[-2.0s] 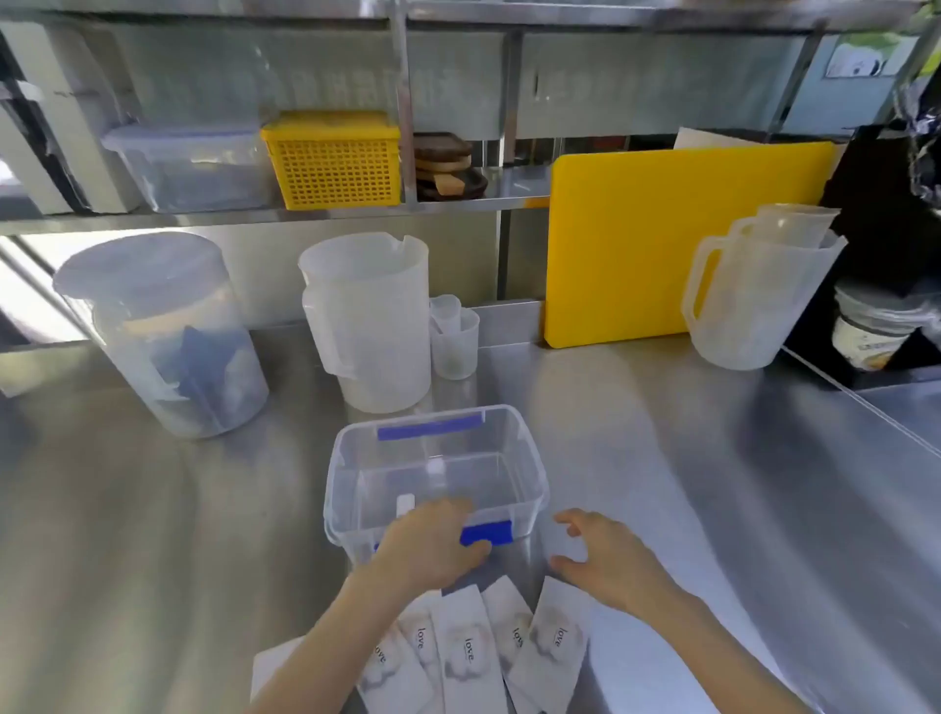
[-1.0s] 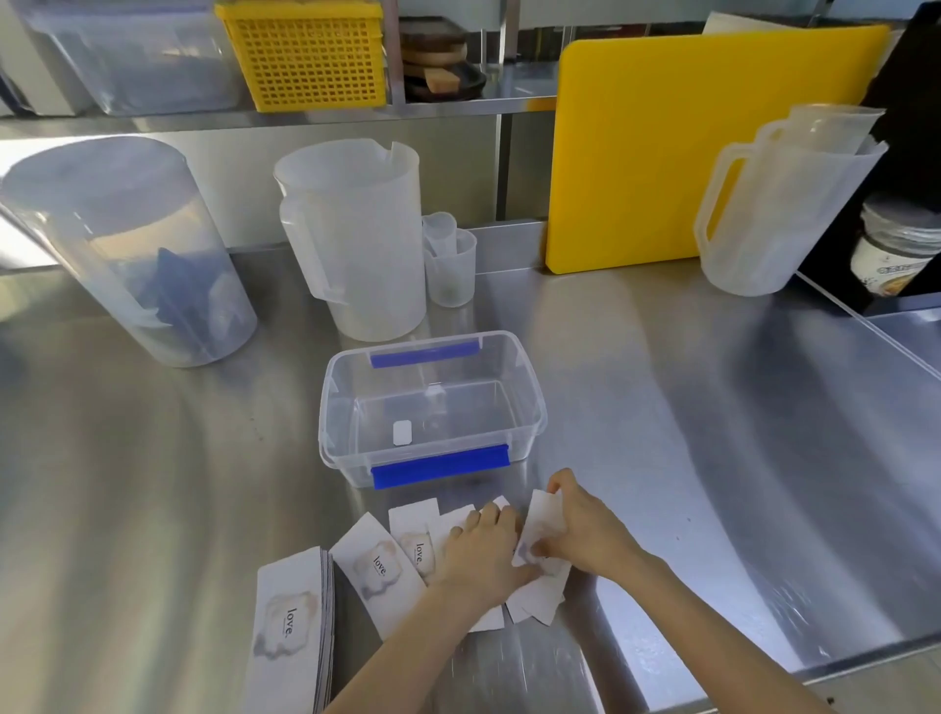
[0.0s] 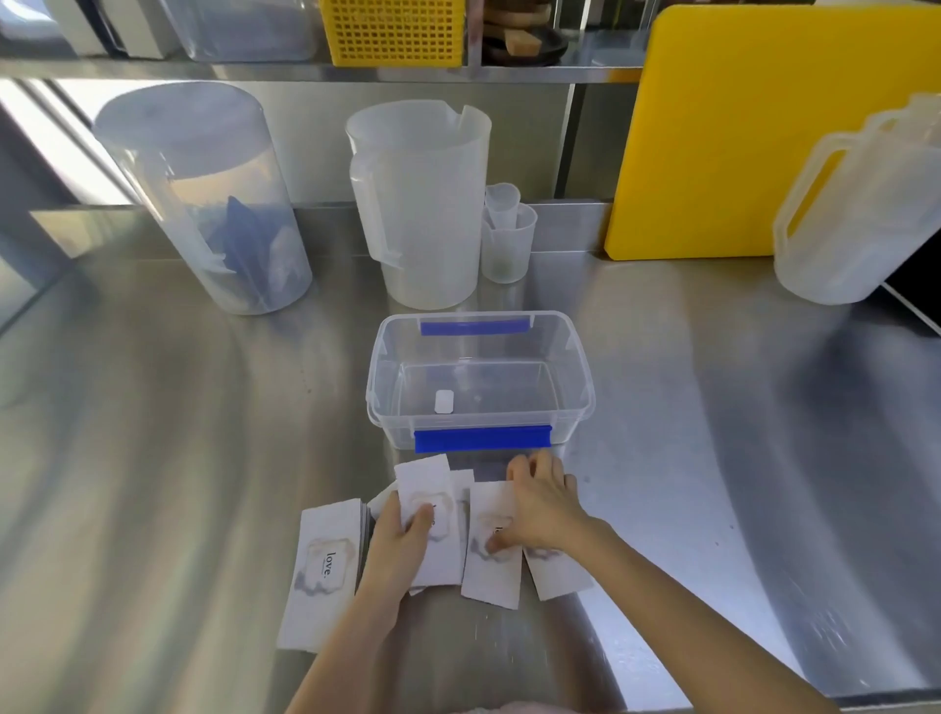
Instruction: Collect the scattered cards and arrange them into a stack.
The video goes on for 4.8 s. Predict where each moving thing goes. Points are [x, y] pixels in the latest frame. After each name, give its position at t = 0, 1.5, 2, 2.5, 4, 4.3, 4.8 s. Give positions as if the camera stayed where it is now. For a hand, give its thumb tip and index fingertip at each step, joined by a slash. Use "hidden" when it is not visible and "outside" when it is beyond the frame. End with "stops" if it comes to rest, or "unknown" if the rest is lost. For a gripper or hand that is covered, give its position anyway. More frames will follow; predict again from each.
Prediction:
white 'love' card: [494, 543] [437, 538] hidden hidden hidden hidden hidden
white 'love' card: [554, 562] [524, 526] [429, 517] [331, 517] hidden hidden hidden
white 'love' card: [381, 506] [381, 506] [381, 506] [407, 522] [376, 510] [399, 510] hidden
white 'love' card: [462, 508] [462, 508] [462, 508] [462, 508] [462, 513] [463, 486] [451, 507]
left hand: [425, 505]/[423, 485] [437, 510]/[437, 489] [425, 495]/[422, 480] [329, 491]/[338, 475] [361, 486]/[366, 475] [389, 486]/[391, 465] [438, 491]/[432, 468]
right hand: [483, 546]/[506, 475] [515, 505]/[531, 495] [470, 469]/[471, 475] [402, 532]/[435, 480] [462, 516]/[472, 500] [459, 491]/[466, 477] [451, 506]/[454, 492]

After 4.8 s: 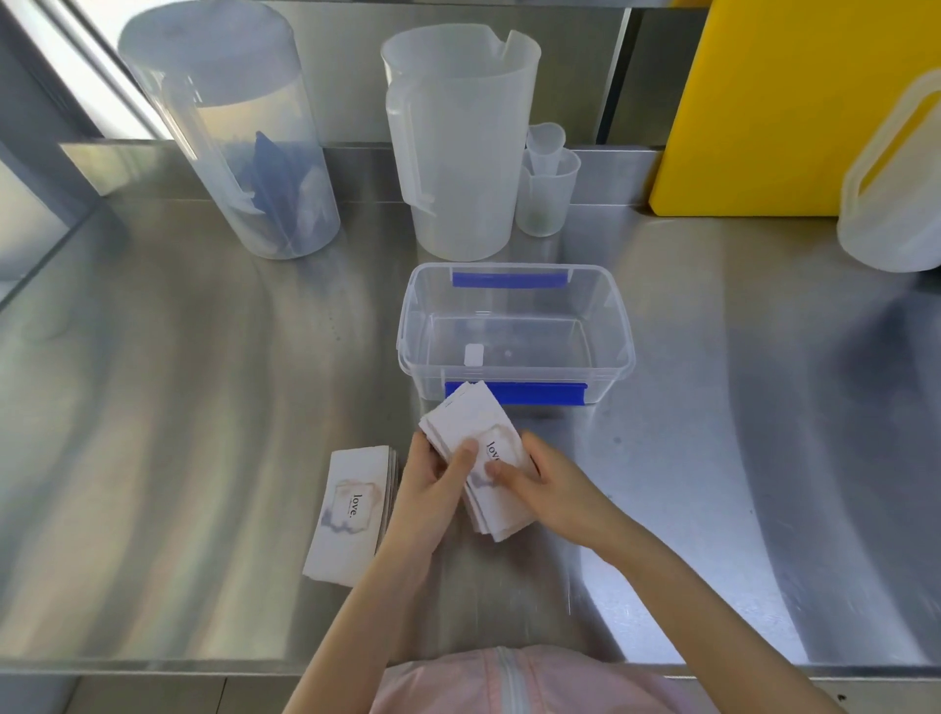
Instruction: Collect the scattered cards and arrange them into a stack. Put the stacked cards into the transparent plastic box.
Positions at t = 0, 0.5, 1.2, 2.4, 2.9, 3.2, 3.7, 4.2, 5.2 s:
white 'love' card: [484, 458] [505, 491] [513, 485] [464, 447] [353, 484] hidden hidden hidden hidden
stack of white 'love' cards: [350, 512] [350, 512] [350, 512] [350, 512] [350, 512] [354, 513] [355, 512] [378, 512] [483, 467]
left hand: [470, 441]/[464, 419] [494, 491]/[482, 465] [487, 489]/[468, 457] [436, 422]/[433, 417] [347, 437]/[352, 430] [348, 461]/[335, 443] [359, 462]/[349, 511] [393, 466]/[393, 487] [495, 512]/[451, 417]
right hand: [483, 456]/[485, 444] [520, 488]/[507, 439] [542, 490]/[552, 440] [497, 442]/[497, 415] [374, 494]/[390, 492] [362, 517]/[392, 517] [366, 523]/[374, 500] [398, 530]/[390, 501] [482, 506]/[468, 415]

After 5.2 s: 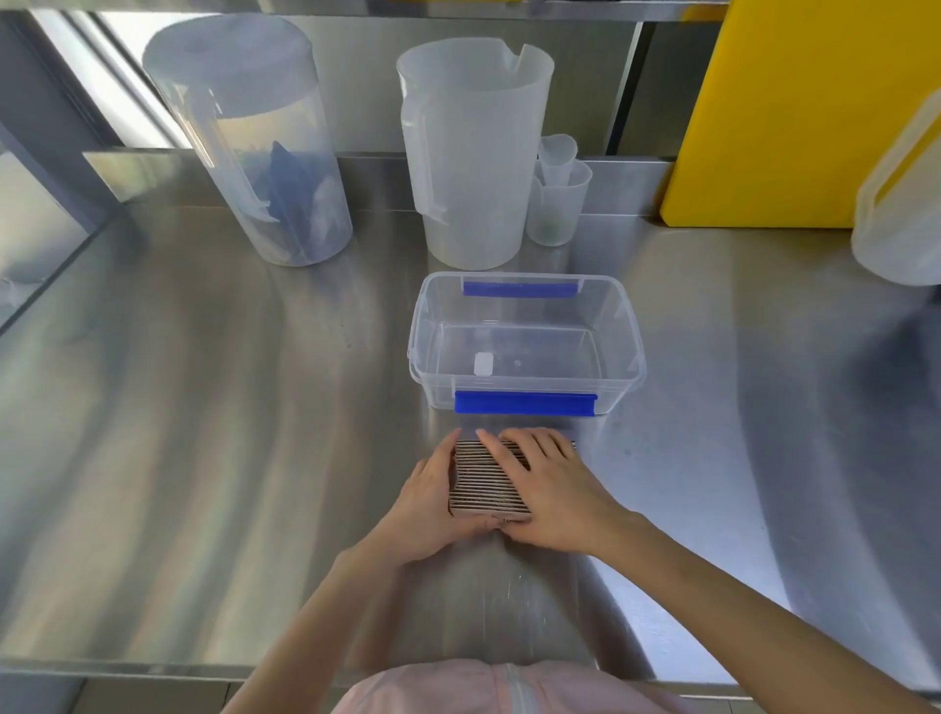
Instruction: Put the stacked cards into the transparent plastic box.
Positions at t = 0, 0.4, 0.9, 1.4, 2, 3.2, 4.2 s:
stack of white 'love' cards: [493, 477] [519, 479] [516, 482] [525, 476] [526, 473] [517, 460] [473, 287]
left hand: [505, 523]/[460, 426] [501, 517]/[463, 428] [501, 517]/[458, 431] [507, 508]/[462, 420] [511, 506]/[464, 421] [491, 479]/[465, 431] [403, 298]/[428, 287]
right hand: [491, 516]/[478, 425] [555, 464]/[571, 403] [534, 496]/[553, 438] [520, 512]/[562, 423] [522, 512]/[563, 425] [537, 489]/[546, 432] [479, 317]/[485, 295]

